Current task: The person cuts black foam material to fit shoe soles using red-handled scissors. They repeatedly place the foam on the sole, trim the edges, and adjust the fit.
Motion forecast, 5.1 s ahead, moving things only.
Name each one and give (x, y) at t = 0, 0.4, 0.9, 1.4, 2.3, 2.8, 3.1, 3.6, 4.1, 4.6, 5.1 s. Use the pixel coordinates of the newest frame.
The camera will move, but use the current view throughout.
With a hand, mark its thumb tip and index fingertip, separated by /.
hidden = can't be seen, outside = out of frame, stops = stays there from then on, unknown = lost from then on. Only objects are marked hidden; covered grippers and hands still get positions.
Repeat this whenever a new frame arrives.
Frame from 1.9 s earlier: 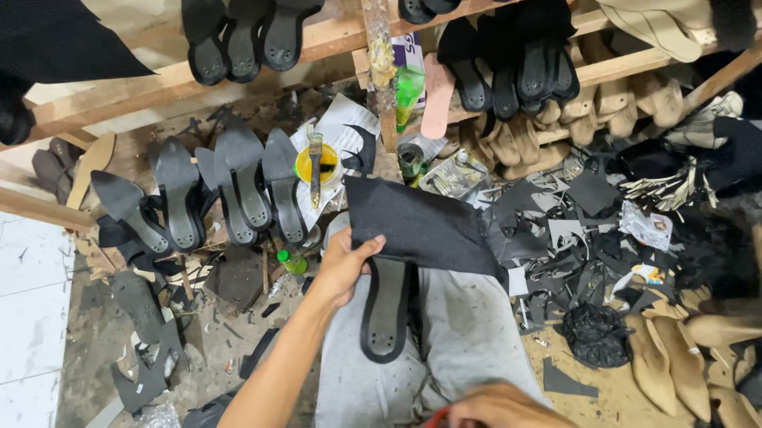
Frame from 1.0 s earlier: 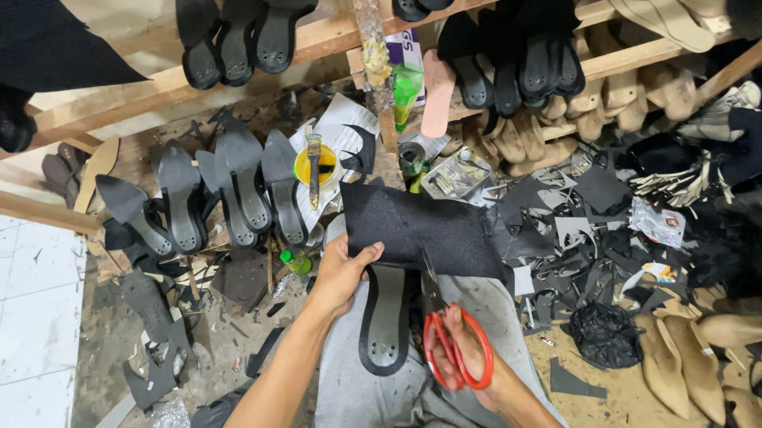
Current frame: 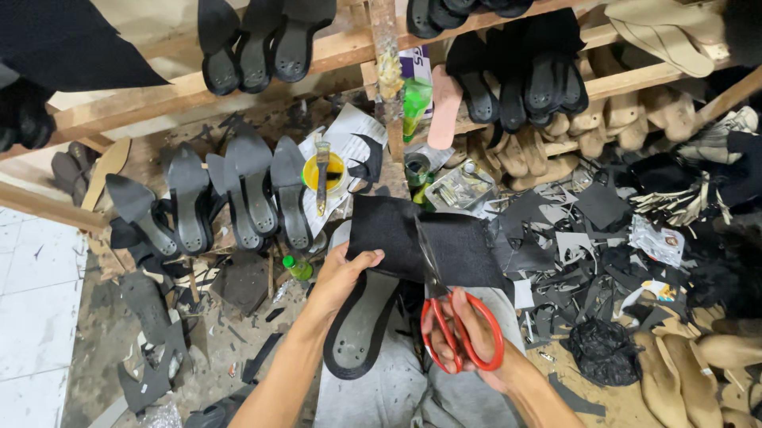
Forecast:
red-handled scissors: (442, 300) (438, 268) (446, 264) (457, 277) (431, 324) (424, 313) (422, 317) (467, 322) (461, 333) (435, 326) (435, 328)
black foam sheet: (438, 245) (453, 235) stops
pointed sole with black foam toe: (364, 311) (372, 320) (394, 282) (357, 274) (341, 283) (345, 299) (345, 309) (349, 265) (353, 258) (337, 245) (336, 240)
left hand: (378, 255)/(382, 248) (379, 257)/(383, 243) (361, 277)/(400, 254) (342, 253)/(346, 237) (337, 256)/(343, 228) (356, 278)/(367, 252) (362, 301)/(379, 275) (362, 262)/(377, 225) (365, 278)/(367, 265) (368, 273)/(358, 251) (368, 282)/(358, 246)
right hand: (460, 283)/(430, 329) (458, 260)/(432, 297) (411, 293)/(413, 273) (433, 307)/(435, 297) (434, 337)/(430, 342) (437, 331)/(422, 334) (440, 334)/(420, 335) (488, 340)/(484, 355) (483, 355)/(465, 361) (452, 348)/(424, 328) (451, 356)/(438, 353)

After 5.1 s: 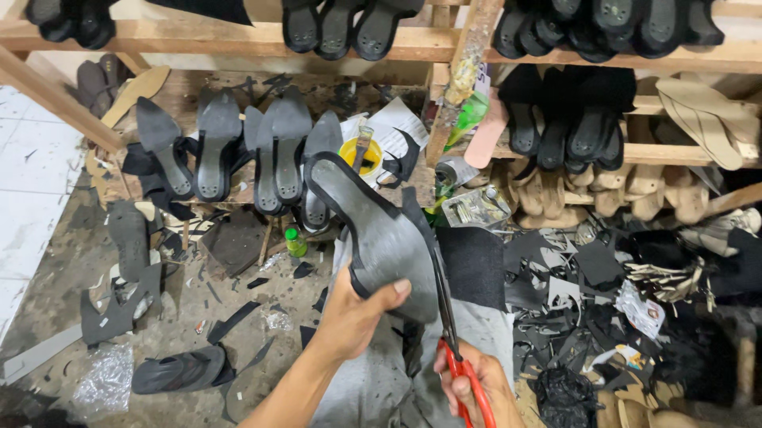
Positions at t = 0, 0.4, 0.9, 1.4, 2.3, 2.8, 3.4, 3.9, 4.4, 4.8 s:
red-handled scissors: (452, 350) (459, 347) (464, 342) (464, 334) (453, 334) (434, 363) (400, 415) (400, 415) (400, 415) (419, 398)
pointed sole with black foam toe: (381, 238) (383, 243) (395, 250) (402, 254) (383, 236) (395, 306) (440, 318) (448, 326) (458, 305) (426, 265)
left hand: (404, 288)/(398, 250) (404, 300)/(402, 267) (407, 321)/(415, 291) (400, 329)/(410, 295) (387, 308)/(390, 300) (381, 279)/(408, 261) (402, 280)/(405, 280) (412, 255)/(418, 255) (407, 232)/(418, 234) (420, 247)/(424, 237)
right hand: (465, 381)/(438, 372) (474, 378)/(445, 373) (481, 366)/(447, 362) (480, 360)/(447, 359) (450, 359)/(441, 358) (438, 364)/(420, 349) (458, 299)/(459, 297) (459, 299)/(454, 295) (460, 366)/(446, 337) (433, 350)/(470, 302)

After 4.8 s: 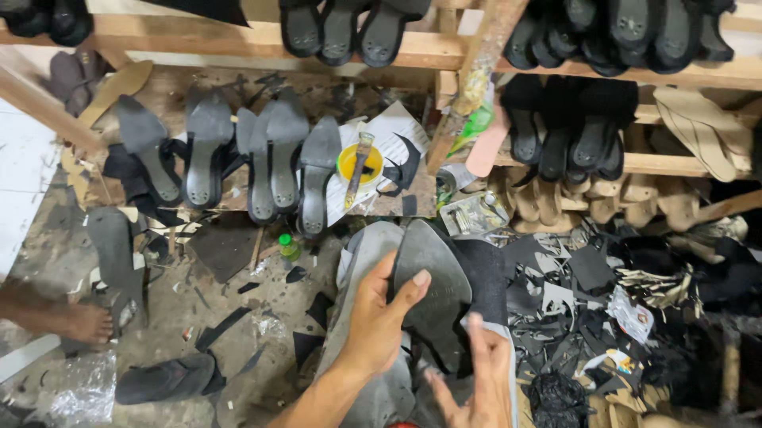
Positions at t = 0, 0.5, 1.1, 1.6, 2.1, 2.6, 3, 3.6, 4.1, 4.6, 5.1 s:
red-handled scissors: outside (449, 414) (476, 387) (475, 383) (478, 383) (481, 380) (468, 367) hidden hidden hidden hidden
pointed sole with black foam toe: (435, 297) (412, 269) (424, 330) (423, 333) (428, 353) (427, 365) (409, 362) (410, 330) (566, 247) hidden hidden
left hand: (428, 279)/(432, 266) (414, 260)/(412, 243) (427, 305)/(441, 276) (432, 307)/(443, 286) (444, 331)/(458, 304) (450, 350)/(465, 325) (426, 347)/(440, 313) (405, 299)/(418, 256) (424, 270)/(436, 259) (422, 266)/(434, 249) (497, 294)/(503, 263)
right hand: (437, 376)/(474, 326) (467, 402)/(433, 380) (493, 418)/(452, 374) (480, 412)/(461, 393) (484, 410)/(459, 387) (490, 409)/(455, 377) (476, 395)/(457, 402) (473, 368)/(436, 364) (594, 275)/(576, 269) (509, 275)/(502, 267) (487, 360)/(466, 347)

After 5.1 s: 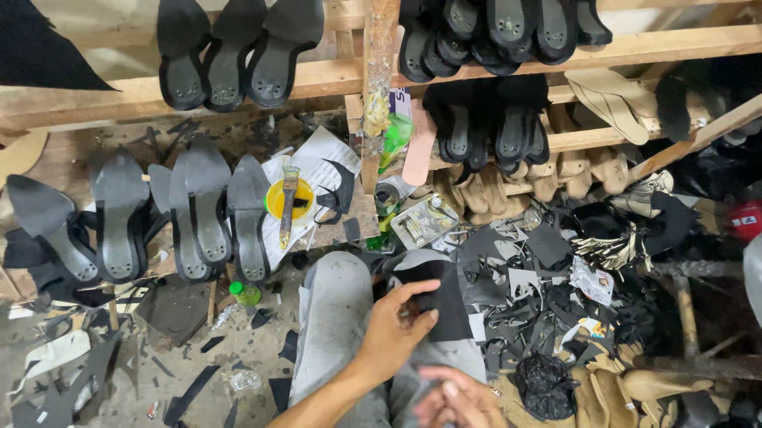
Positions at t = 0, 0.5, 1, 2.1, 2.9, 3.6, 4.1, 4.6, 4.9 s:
black foam sheet: (438, 300) (436, 297) (439, 286) (443, 282) (442, 284) (432, 286) (430, 289) (437, 291) (436, 285)
pointed grey shoe sole: (176, 226) (176, 226) (176, 226) (176, 226) (176, 226) (176, 226) (176, 226) (166, 216) (155, 248)
pointed grey shoe sole: (207, 201) (207, 201) (207, 201) (195, 185) (241, 206) (241, 206) hidden hidden hidden
pointed grey shoe sole: hidden hidden hidden hidden (193, 201) (185, 194) (236, 192) (243, 206) (243, 206)
left hand: (439, 316)/(440, 282) (393, 336)/(380, 270) (300, 288)/(288, 257) (233, 228)/(194, 202) (206, 223)/(157, 209) (200, 230)/(154, 191) (236, 197)/(194, 181) (172, 221)/(155, 196) (139, 254)/(137, 221)
right hand: (450, 380)/(430, 370) (476, 308)/(467, 281) (478, 288)/(472, 274) (460, 270)/(434, 271) (469, 275)/(453, 264) (463, 283)/(457, 263) (455, 290)/(451, 272) (467, 292)/(463, 273) (467, 287)/(459, 269)

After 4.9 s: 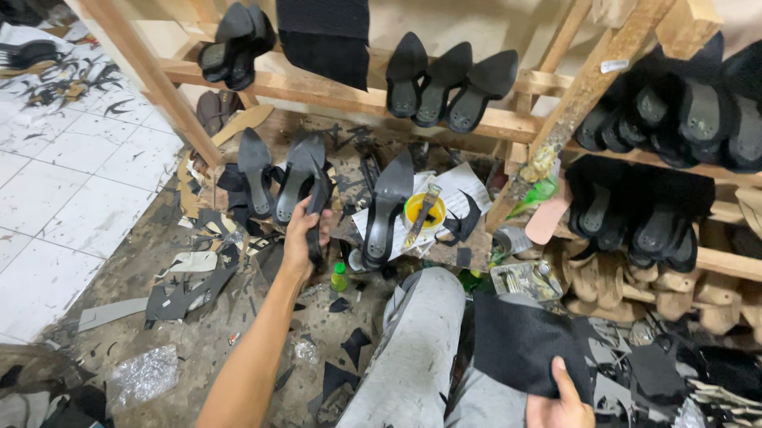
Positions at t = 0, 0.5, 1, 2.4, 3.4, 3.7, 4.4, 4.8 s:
black foam sheet: (530, 347) (500, 346) (429, 335) stops
pointed grey shoe sole: (318, 214) (311, 189) (333, 186) outside outside outside outside outside
left hand: (317, 212)/(322, 189) (342, 220)/(304, 191) (338, 212)/(334, 193) (612, 408)/(627, 400) outside outside outside (665, 404)/(663, 386)
right hand: (566, 361)/(561, 341) (493, 350)/(484, 339) (351, 209)/(361, 193) outside outside outside outside outside

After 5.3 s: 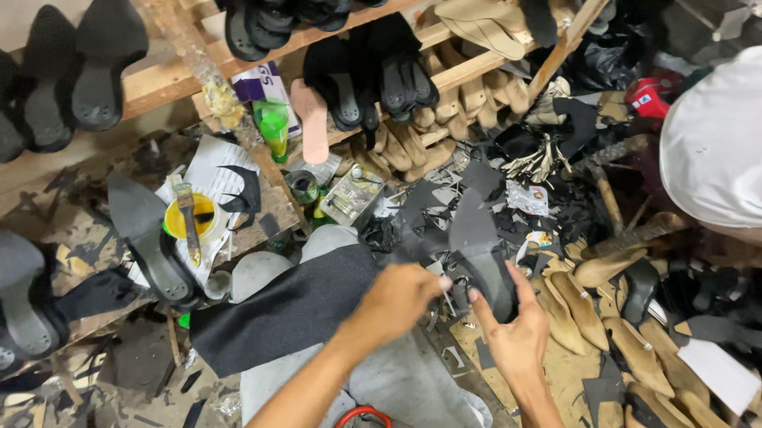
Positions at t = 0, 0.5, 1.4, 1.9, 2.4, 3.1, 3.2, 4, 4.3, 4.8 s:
black foam sheet: (283, 309) (283, 309) (425, 217) (408, 205) (384, 213) (360, 257) stops
pointed grey shoe sole: (482, 253) (305, 268) (356, 305) (365, 306) (361, 334) stops
left hand: (448, 281)/(440, 285) (307, 282)/(298, 261) (362, 324)/(322, 288) (372, 323)/(326, 284) (328, 266)/(306, 227) (321, 290)/(298, 237) (320, 291)/(298, 237) (318, 293)/(293, 240) stops
right hand: (474, 294)/(508, 264) (415, 327)/(424, 325) (436, 232)/(437, 222) (517, 175)/(464, 145) (488, 186)/(429, 153) (408, 261)/(404, 235) (407, 259)/(404, 234) (401, 259)/(398, 230) stops

